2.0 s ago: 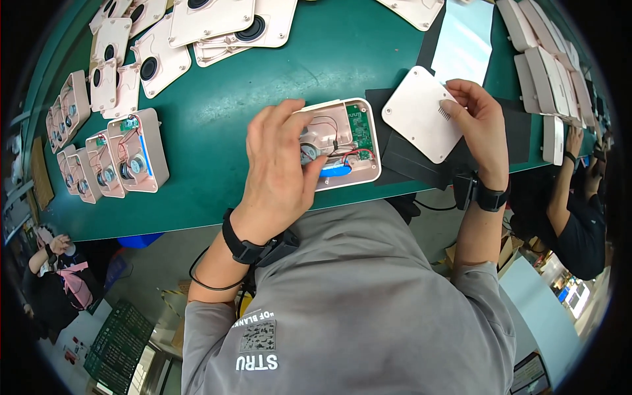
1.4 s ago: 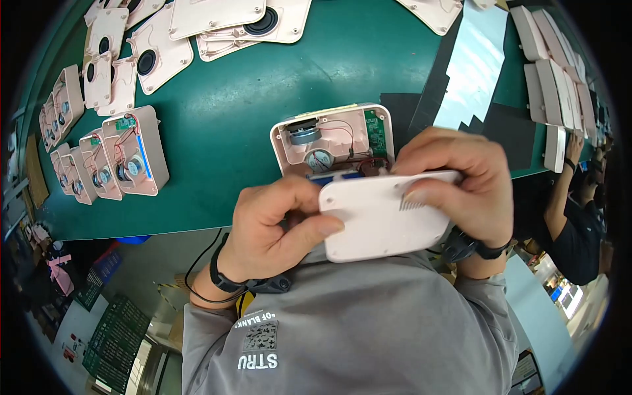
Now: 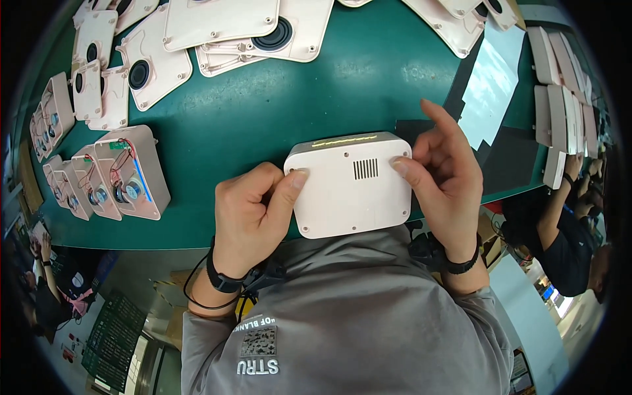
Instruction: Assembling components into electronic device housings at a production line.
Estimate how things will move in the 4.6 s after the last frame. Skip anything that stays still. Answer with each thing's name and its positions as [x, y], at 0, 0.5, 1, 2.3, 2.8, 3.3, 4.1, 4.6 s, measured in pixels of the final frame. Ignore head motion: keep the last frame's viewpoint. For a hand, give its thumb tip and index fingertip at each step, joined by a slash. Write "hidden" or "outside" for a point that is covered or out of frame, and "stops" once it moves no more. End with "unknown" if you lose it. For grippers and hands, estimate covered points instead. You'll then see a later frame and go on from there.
pink device housing with electronics: [348, 163] [350, 172] [382, 199] [550, 166] stops
pink cover plate with vent slots: [351, 190] [353, 188] [420, 235] [558, 169] stops
pink device housing with electronics: [133, 173] [133, 173] [133, 173] [135, 156] [329, 172] [341, 178] [339, 172] [330, 166]
small black tape strip: hidden hidden hidden hidden hidden hidden [463, 158] [373, 174]
left hand: [300, 178]/[283, 189] [357, 228]/[358, 167] [338, 217]/[342, 159] [157, 168]/[145, 165] [286, 203]/[294, 195] [364, 208]/[331, 159] [361, 228]/[331, 206] [345, 188]/[334, 190]
right hand: [395, 160]/[401, 128] [381, 166]/[387, 149] [344, 175]/[366, 166] [480, 143]/[483, 132] [459, 160]/[462, 154] [462, 159]/[464, 153] [470, 167]/[471, 167] [395, 174]/[393, 176]

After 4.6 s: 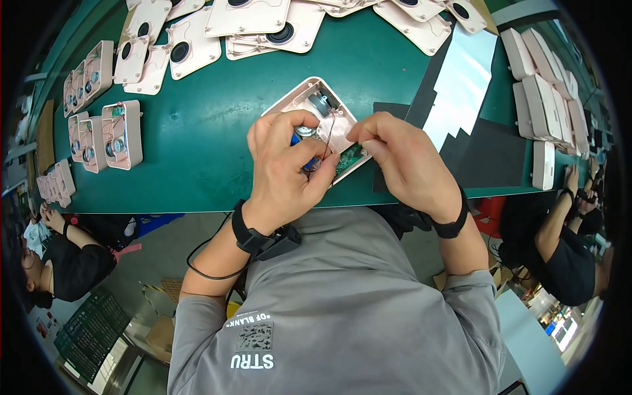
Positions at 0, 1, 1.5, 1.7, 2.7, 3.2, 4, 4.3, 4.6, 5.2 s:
pink device housing with electronics: [316, 131] [304, 144] [309, 145] [311, 146] [312, 147] [316, 149] [312, 147] [313, 145] stops
small black tape strip: [352, 140] [325, 164] [335, 164] [334, 164] [330, 163] [333, 169] [325, 166] [327, 168] [330, 174] [324, 163]
left hand: [330, 160]/[319, 157] [321, 177]/[318, 167] [325, 179]/[322, 173] [327, 181]/[323, 175] [320, 174]/[321, 165] [321, 174]/[321, 168] [316, 174]/[317, 166] [321, 179]/[319, 172] [323, 181]/[319, 172] [313, 172]/[314, 161]
right hand: [371, 140]/[370, 142] [334, 163]/[335, 155] [340, 168]/[335, 144] [343, 162]/[339, 141] [343, 162]/[338, 156] [346, 167]/[343, 163] [339, 167]/[332, 158] [339, 172]/[331, 160] [341, 174]/[337, 165] [340, 167]/[335, 160]

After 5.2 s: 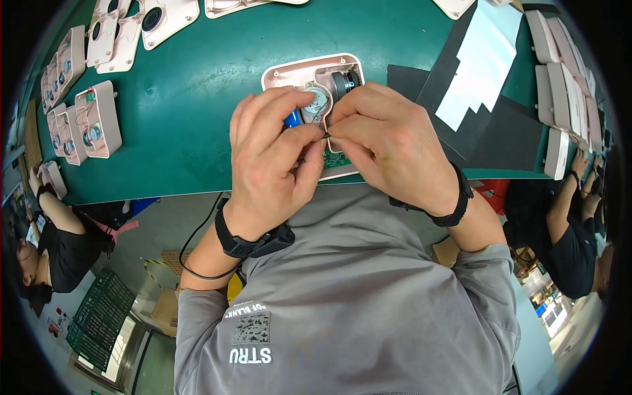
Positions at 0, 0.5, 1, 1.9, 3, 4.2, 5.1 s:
pink device housing with electronics: [314, 117] [314, 119] [315, 122] [307, 110] [314, 87] [316, 87] [327, 84]
small black tape strip: [327, 135] [329, 144] [330, 143] [313, 127] hidden hidden hidden
left hand: [314, 145]/[315, 133] [317, 148]/[317, 139] [314, 146]/[316, 139] [307, 139]/[302, 132] [290, 95]/[288, 38] [292, 89]/[295, 39] [329, 87]/[328, 74]
right hand: [346, 140]/[341, 133] [346, 147]/[341, 138] [350, 143]/[344, 141] [374, 131]/[370, 121] [333, 94]/[334, 76] [336, 78]/[329, 66] [349, 77]/[347, 59]

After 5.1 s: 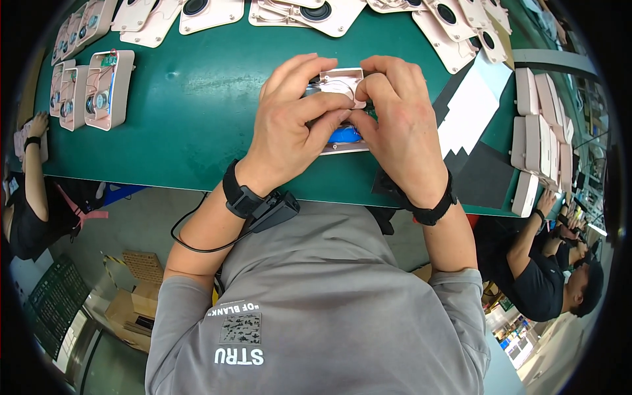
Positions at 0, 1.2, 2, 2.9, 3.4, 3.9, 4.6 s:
right hand: [359, 108]/[364, 93] [368, 131]/[370, 118] [362, 125]/[359, 114] [356, 123]/[359, 111] [359, 125]/[365, 115] [365, 121]/[375, 112] [365, 124]/[376, 112]

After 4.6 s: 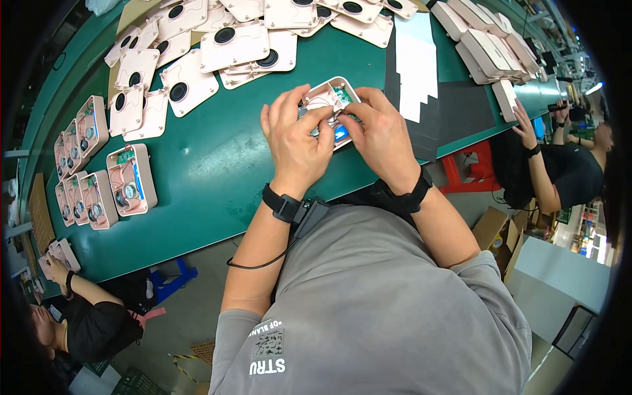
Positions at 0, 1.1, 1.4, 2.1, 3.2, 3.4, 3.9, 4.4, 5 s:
pink device housing with electronics: [326, 117] [328, 117] [325, 117] [326, 113] [324, 119] [323, 120] [341, 119] [334, 101] [334, 101]
pink cover plate with vent slots: [354, 8] [354, 8] [354, 8] [354, 8] [359, 2] outside [419, 69] [360, 80] [373, 113]
left hand: [324, 122]/[330, 112] [326, 124]/[331, 113] [326, 121]/[330, 110] [318, 117]/[322, 109] [310, 131]/[300, 100] [315, 145]/[292, 101] [342, 142]/[307, 94] [354, 137]/[346, 121] [342, 186]/[342, 160]
right hand: [345, 120]/[348, 107] [348, 120]/[347, 115] [342, 114]/[345, 113] [329, 112]/[334, 95] [359, 19]/[358, 13] [391, 15]/[393, 3] [437, 90]/[432, 79] [385, 123]/[367, 100] [424, 141]/[409, 122]

